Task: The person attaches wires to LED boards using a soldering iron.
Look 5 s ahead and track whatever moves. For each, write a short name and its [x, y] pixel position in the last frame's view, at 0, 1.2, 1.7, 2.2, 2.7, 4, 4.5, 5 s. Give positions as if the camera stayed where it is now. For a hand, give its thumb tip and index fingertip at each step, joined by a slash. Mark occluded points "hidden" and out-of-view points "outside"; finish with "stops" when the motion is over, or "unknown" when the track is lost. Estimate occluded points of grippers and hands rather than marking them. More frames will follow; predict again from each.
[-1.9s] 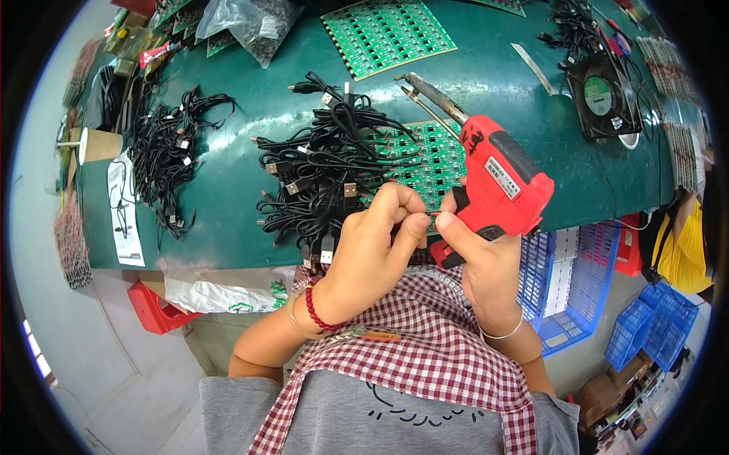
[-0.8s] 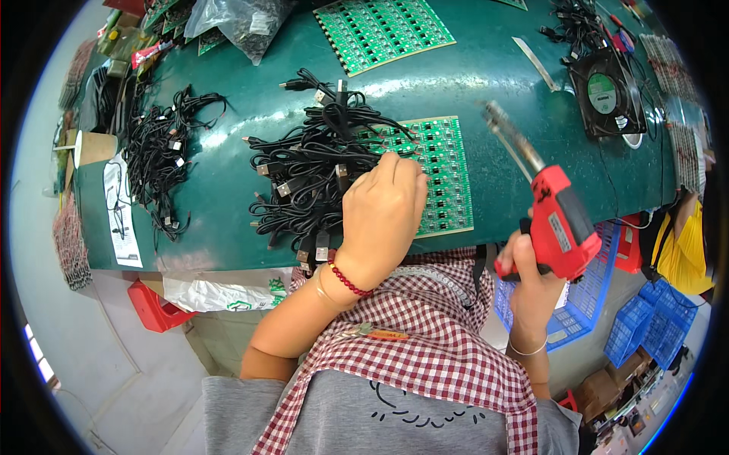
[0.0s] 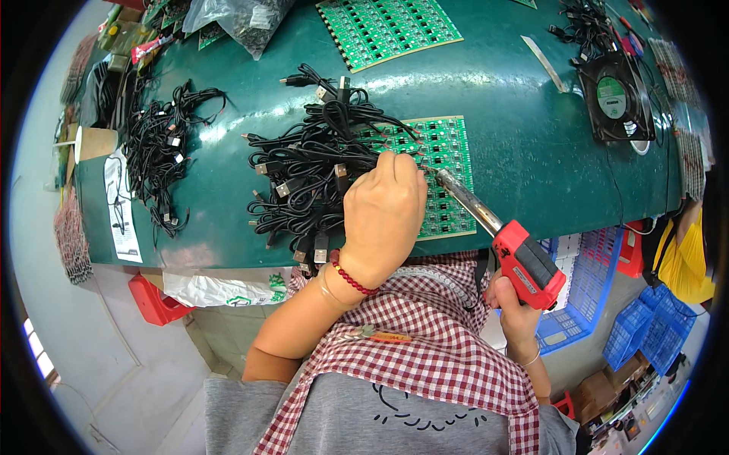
red soldering gun: [521, 259] [526, 259] [524, 258] [531, 259] [535, 259] [548, 271] [523, 267] [532, 267]
right hand: [501, 278]/[499, 281] [504, 281]/[506, 262] [501, 279]/[502, 264] [508, 281]/[507, 261] [509, 281]/[510, 262] [526, 294]/[524, 271] [492, 287]/[494, 282] [503, 286]/[499, 280]

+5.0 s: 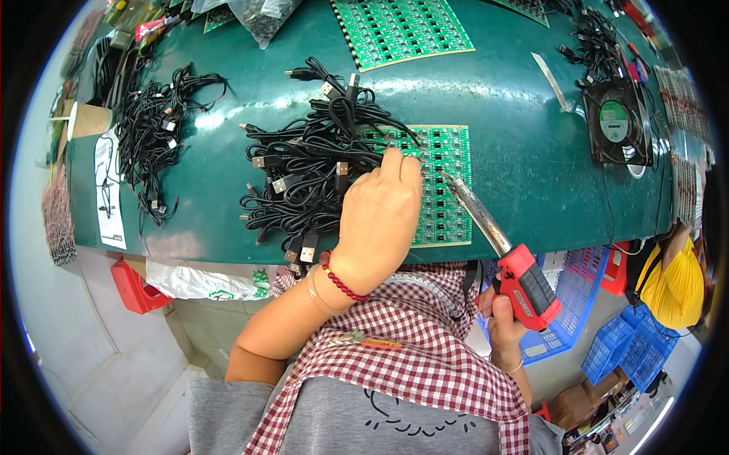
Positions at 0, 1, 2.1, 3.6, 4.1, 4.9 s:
red soldering gun: [523, 281] [514, 285] [507, 286] [553, 269] [552, 263] [566, 256]
black USB cable: [200, 83] [200, 83] [200, 83] [200, 83] [192, 99] [186, 97]
right hand: [493, 297]/[489, 292] [486, 301]/[482, 305] [481, 298]/[479, 303] [534, 279]/[531, 257] [532, 273]/[528, 256] [539, 270]/[538, 246]

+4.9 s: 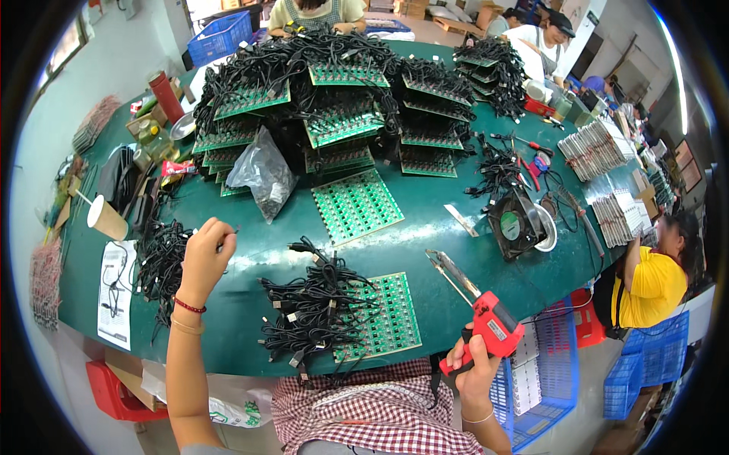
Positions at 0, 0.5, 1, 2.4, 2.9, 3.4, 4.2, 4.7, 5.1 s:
red soldering gun: [492, 322] [449, 304] [451, 313] [459, 334] [457, 319] [457, 321] [478, 320] [478, 357] [466, 363]
black USB cable: [221, 242] [367, 362] [378, 370] [383, 358] [387, 366] [385, 358] [373, 320] [382, 309] [382, 307]
left hand: [229, 231]/[227, 235] [386, 329]/[389, 341] [394, 336]/[398, 350] [404, 355]/[401, 363] [406, 362]/[406, 360] [401, 352]/[400, 349] [387, 329]/[387, 324] [375, 314]/[376, 313] [376, 315]/[376, 314]
right hand: [474, 337]/[471, 325] [410, 336]/[420, 315] [409, 346]/[425, 312] [415, 359]/[425, 340] [420, 351]/[429, 326] [419, 353]/[428, 327] [446, 339]/[452, 317] [460, 377]/[458, 362] [447, 385]/[447, 379]

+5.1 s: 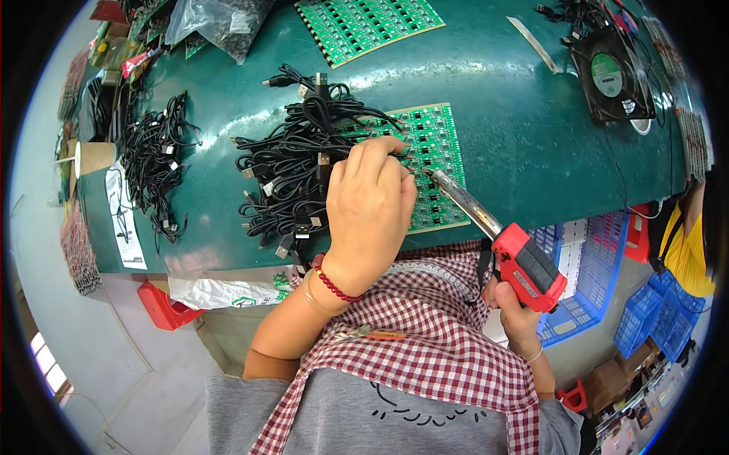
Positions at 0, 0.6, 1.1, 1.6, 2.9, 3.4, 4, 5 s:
red soldering gun: [521, 262] [522, 264] [528, 268] hidden [530, 273] [576, 251] [584, 243] [505, 194]
black USB cable: hidden hidden hidden hidden hidden hidden [191, 134] [388, 231]
left hand: [400, 179]/[399, 179] [400, 177]/[398, 177] [402, 178]/[400, 171] [402, 175]/[399, 173] [405, 188]/[400, 176] [397, 222]/[399, 208] [180, 123]/[186, 111] [388, 233]/[388, 213]

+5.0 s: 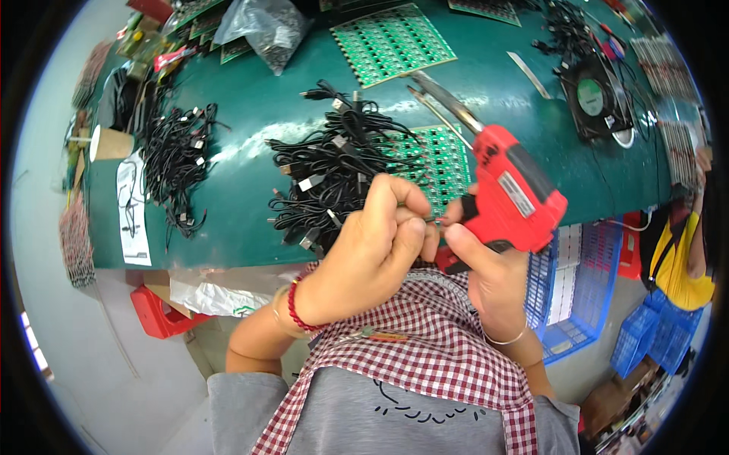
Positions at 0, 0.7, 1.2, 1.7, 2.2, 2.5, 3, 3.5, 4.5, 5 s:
red soldering gun: [509, 191] [515, 189] [500, 194] [545, 246] [522, 274] [519, 276] [532, 276] [524, 282] [526, 284] [550, 267]
black USB cable: [415, 221] [423, 232] [424, 234] [427, 188] [430, 190] [430, 191] [430, 189] [431, 193] [435, 192] hidden
left hand: [416, 221]/[416, 205] [435, 226]/[434, 222] [440, 225]/[436, 221] [417, 193]/[415, 194] [419, 194]/[415, 194] [419, 195]/[416, 194] [420, 195]/[416, 194] [420, 201]/[418, 197] [423, 199]/[421, 193] [375, 246]/[383, 209]
right hand: [459, 224]/[470, 201] [461, 220]/[474, 200] [453, 228]/[458, 224] [515, 263]/[517, 241] [492, 300]/[498, 280] [489, 300]/[496, 281] [506, 296]/[508, 274] [500, 302]/[502, 285] [496, 306]/[496, 297] [529, 283]/[525, 264]

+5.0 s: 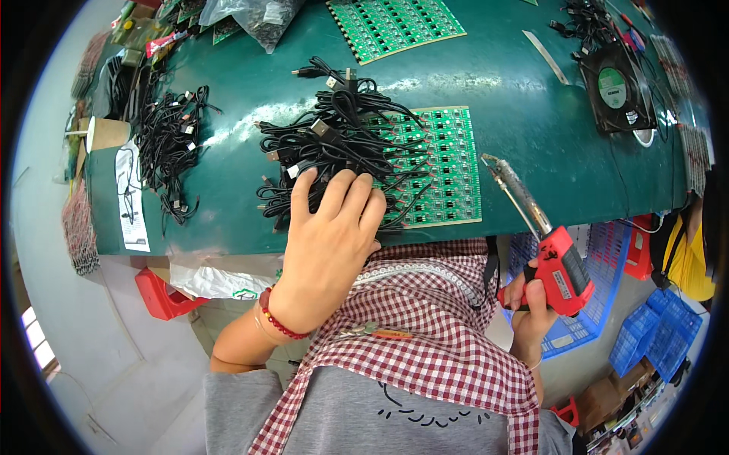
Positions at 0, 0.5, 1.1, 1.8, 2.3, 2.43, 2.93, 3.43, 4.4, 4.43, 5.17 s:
red soldering gun: [558, 266] [569, 254] [566, 229] [537, 190] [539, 189] [538, 190] [538, 192] [549, 215] [505, 289] [505, 289] [522, 293]
black USB cable: hidden [362, 253] [362, 253] [362, 253] [362, 253] [362, 253] [371, 248] [377, 239] [384, 226] stops
left hand: [370, 236]/[378, 197] [373, 201]/[389, 151] [371, 211]/[374, 170] [353, 204]/[372, 173] [320, 229]/[332, 218] [337, 245]/[345, 240] [356, 224]/[355, 220] [367, 225]/[364, 220] stops
right hand: [534, 282]/[532, 260] [542, 268]/[537, 242] [544, 244]/[531, 221] [508, 203]/[503, 183] [512, 203]/[505, 185] [514, 203]/[506, 185] [508, 207]/[502, 185] [518, 228]/[512, 204] [474, 319]/[477, 303] [474, 320]/[477, 303] [493, 320]/[493, 293]

